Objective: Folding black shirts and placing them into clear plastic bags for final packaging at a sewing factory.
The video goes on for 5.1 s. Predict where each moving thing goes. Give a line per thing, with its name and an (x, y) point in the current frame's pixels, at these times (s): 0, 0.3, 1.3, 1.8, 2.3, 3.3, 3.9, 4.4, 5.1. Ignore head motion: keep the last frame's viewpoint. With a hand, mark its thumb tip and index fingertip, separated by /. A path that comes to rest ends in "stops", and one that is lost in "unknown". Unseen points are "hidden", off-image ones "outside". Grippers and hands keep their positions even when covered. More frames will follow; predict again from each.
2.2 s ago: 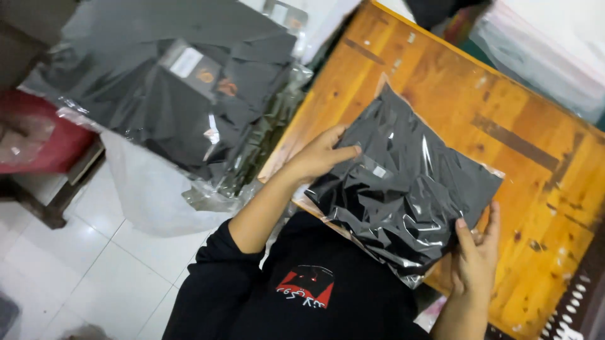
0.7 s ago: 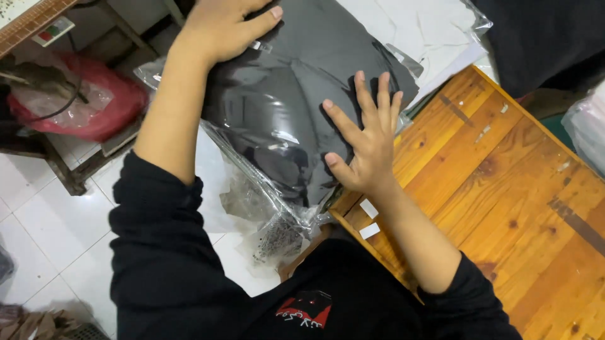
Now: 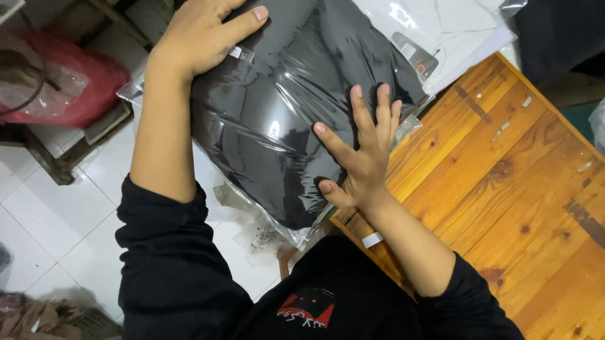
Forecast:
plain black shirt in clear bag: (298, 106) (295, 109) (291, 110) (290, 111) (287, 107) (282, 90) stops
left hand: (260, 18)/outside (259, 18)/(262, 4) outside unknown
right hand: (321, 185)/(315, 128) (320, 186)/(314, 128) (352, 137)/(371, 74) (350, 143)/(366, 80) (351, 142)/(363, 82) (411, 216)/(429, 166) outside outside outside

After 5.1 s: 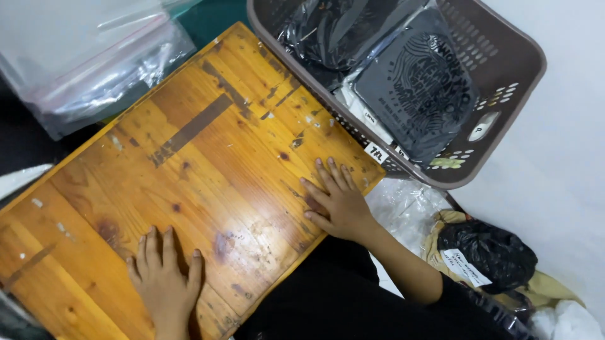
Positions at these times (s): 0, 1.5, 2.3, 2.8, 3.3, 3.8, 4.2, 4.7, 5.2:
grey printed shirt in clear bag: (418, 87) (430, 53) (425, 72) (420, 67) (370, 98) (214, 188) (168, 243) (174, 219) (164, 215)
left hand: (196, 253)/(169, 229) (372, 87)/(385, 69) (369, 81)/(370, 82) (370, 72)/(366, 75) (313, 86)/(319, 89) (172, 297)/(184, 286) outside (227, 308)/(186, 275) (198, 308)/(197, 298)
right hand: (305, 213)/(301, 179) (435, 95)/(428, 97) (383, 146)/(406, 99) (412, 117)/(416, 99) (379, 150)/(385, 129) (235, 265)/(217, 259) (241, 287)/(207, 260) (235, 230)/(219, 209) (235, 222)/(214, 204)

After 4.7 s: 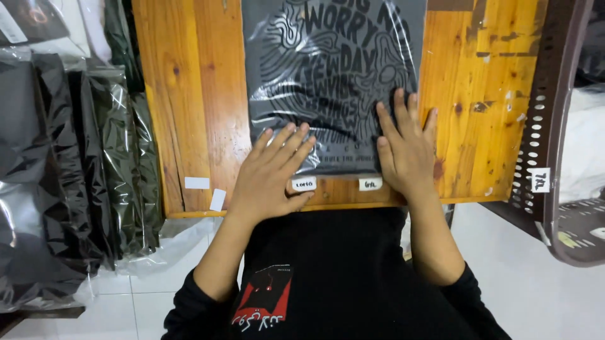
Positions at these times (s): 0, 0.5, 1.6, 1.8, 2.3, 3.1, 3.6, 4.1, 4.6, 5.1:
plain black shirt in clear bag: (26, 179) (26, 179) outside outside (35, 260) stops
grey printed shirt in clear bag: (336, 76) (334, 63) (328, 61) (328, 61) (337, 53) (345, 69) (345, 78) (346, 72) (341, 91) (364, 73)
left hand: (314, 193)/(315, 138) (304, 175)/(310, 165) (177, 157)/(70, 156) (180, 155)/(78, 152) (295, 180)/(279, 148) (313, 177)/(312, 168) (325, 185)/(325, 171) (330, 182)/(333, 165) (288, 218)/(289, 205) (216, 209)/(208, 198)
right hand: (380, 136)/(377, 104) (381, 130)/(379, 96) (376, 134)/(380, 98) (376, 134)/(381, 98) (380, 133)/(380, 99) (376, 178)/(372, 154) (396, 190)/(382, 153) (407, 186)/(391, 146) (402, 165)/(402, 151) (298, 178)/(300, 164)

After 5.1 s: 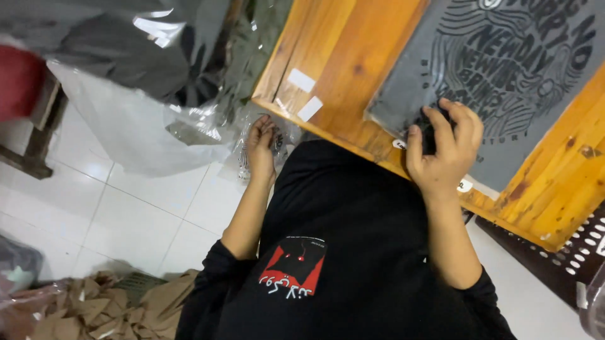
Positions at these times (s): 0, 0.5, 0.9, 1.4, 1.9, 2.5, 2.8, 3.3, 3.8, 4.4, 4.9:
blank white sticker: (310, 109) (310, 109) (310, 109) (303, 108) (305, 108) (305, 109) (304, 111) (319, 104) (303, 121) (233, 99) outside
left hand: (270, 131)/(267, 117) (295, 136)/(298, 125) (269, 135)/(270, 124) (248, 136)/(254, 130) (242, 136)/(244, 130) (253, 136)/(254, 131) (270, 139)/(273, 135) (301, 117)/(309, 107) (290, 121)/(293, 111) (205, 104)/(204, 108) (188, 56)/(112, 4)
right hand: (414, 123)/(424, 110) (350, 123)/(348, 116) (292, 134)/(298, 121) (294, 128)/(297, 124) (298, 116)/(299, 115) (296, 115)/(300, 114) (296, 109)/(303, 110) (320, 103)/(323, 102) (295, 130)/(310, 98) (208, 97)/(213, 95) outside

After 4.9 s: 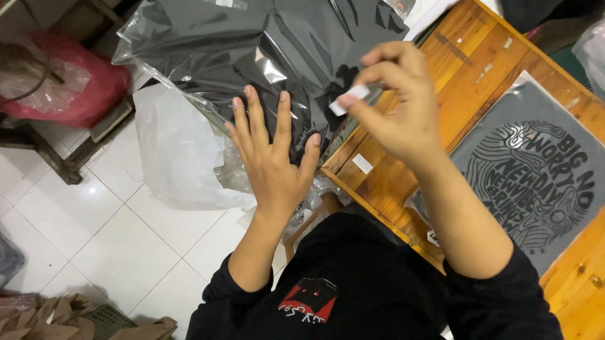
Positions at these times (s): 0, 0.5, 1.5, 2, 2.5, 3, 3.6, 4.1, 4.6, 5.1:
plain black shirt in clear bag: (265, 57) (265, 57) (265, 57) (265, 57) (393, 69) (431, 65) outside (542, 106) stops
grey printed shirt in clear bag: (520, 178) (520, 178) (520, 178) (520, 178) (520, 178) (520, 178) (520, 178) (511, 187) (503, 186) (508, 181)
blank white sticker: (349, 99) (322, 107) (294, 74) stops
white sticker marked LONG: (433, 238) (433, 238) (433, 238) (433, 238) (433, 238) (433, 238) (433, 238) (433, 238) (433, 238) (446, 236)
left hand: (316, 134)/(285, 95) (313, 135)/(328, 108) (324, 139)/(320, 110) (324, 137)/(318, 123) (383, 182)/(373, 177) (403, 124)/(385, 70) (397, 113)/(322, 44) (467, 249)/(499, 219) (465, 260)/(482, 236) (468, 246)/(480, 229)
right hand: (341, 95)/(354, 90) (310, 98)/(356, 8) (328, 110)/(407, 40) (506, 207)/(548, 189) (494, 254)/(536, 232) (501, 250)/(537, 230) (498, 248)/(533, 230) (471, 275)/(507, 250) (479, 279)/(516, 273) (507, 285)/(508, 272)

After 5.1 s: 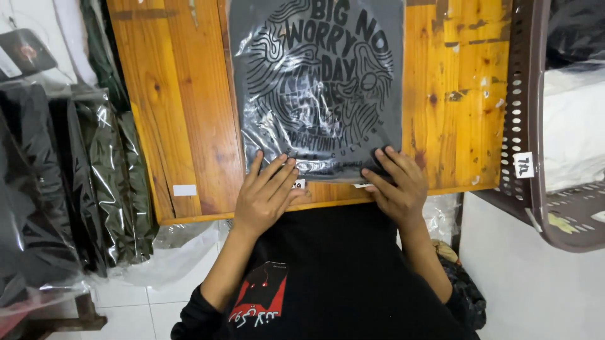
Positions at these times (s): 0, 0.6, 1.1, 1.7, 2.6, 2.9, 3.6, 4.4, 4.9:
grey printed shirt in clear bag: (319, 80) (321, 81) (326, 80) (331, 77) (324, 85) (331, 77) (318, 100) (286, 66) (283, 74)
white sticker marked LONG: (298, 184) (298, 182) (292, 186) (183, 193) stops
left hand: (306, 189)/(300, 170) (306, 185)/(298, 175) (295, 180)/(291, 180) (164, 190)/(170, 189) (208, 221)/(171, 201) (201, 225)/(193, 205) (283, 178)/(270, 151) (294, 137)/(295, 101) (324, 189)/(329, 198)
right hand: (364, 187)/(362, 171) (367, 179)/(364, 169) (366, 180)/(357, 158) (368, 175)/(354, 159) (360, 206)/(386, 159) (371, 173)/(396, 116) (373, 169)/(398, 135) (378, 136)/(388, 122) (322, 194)/(331, 162)

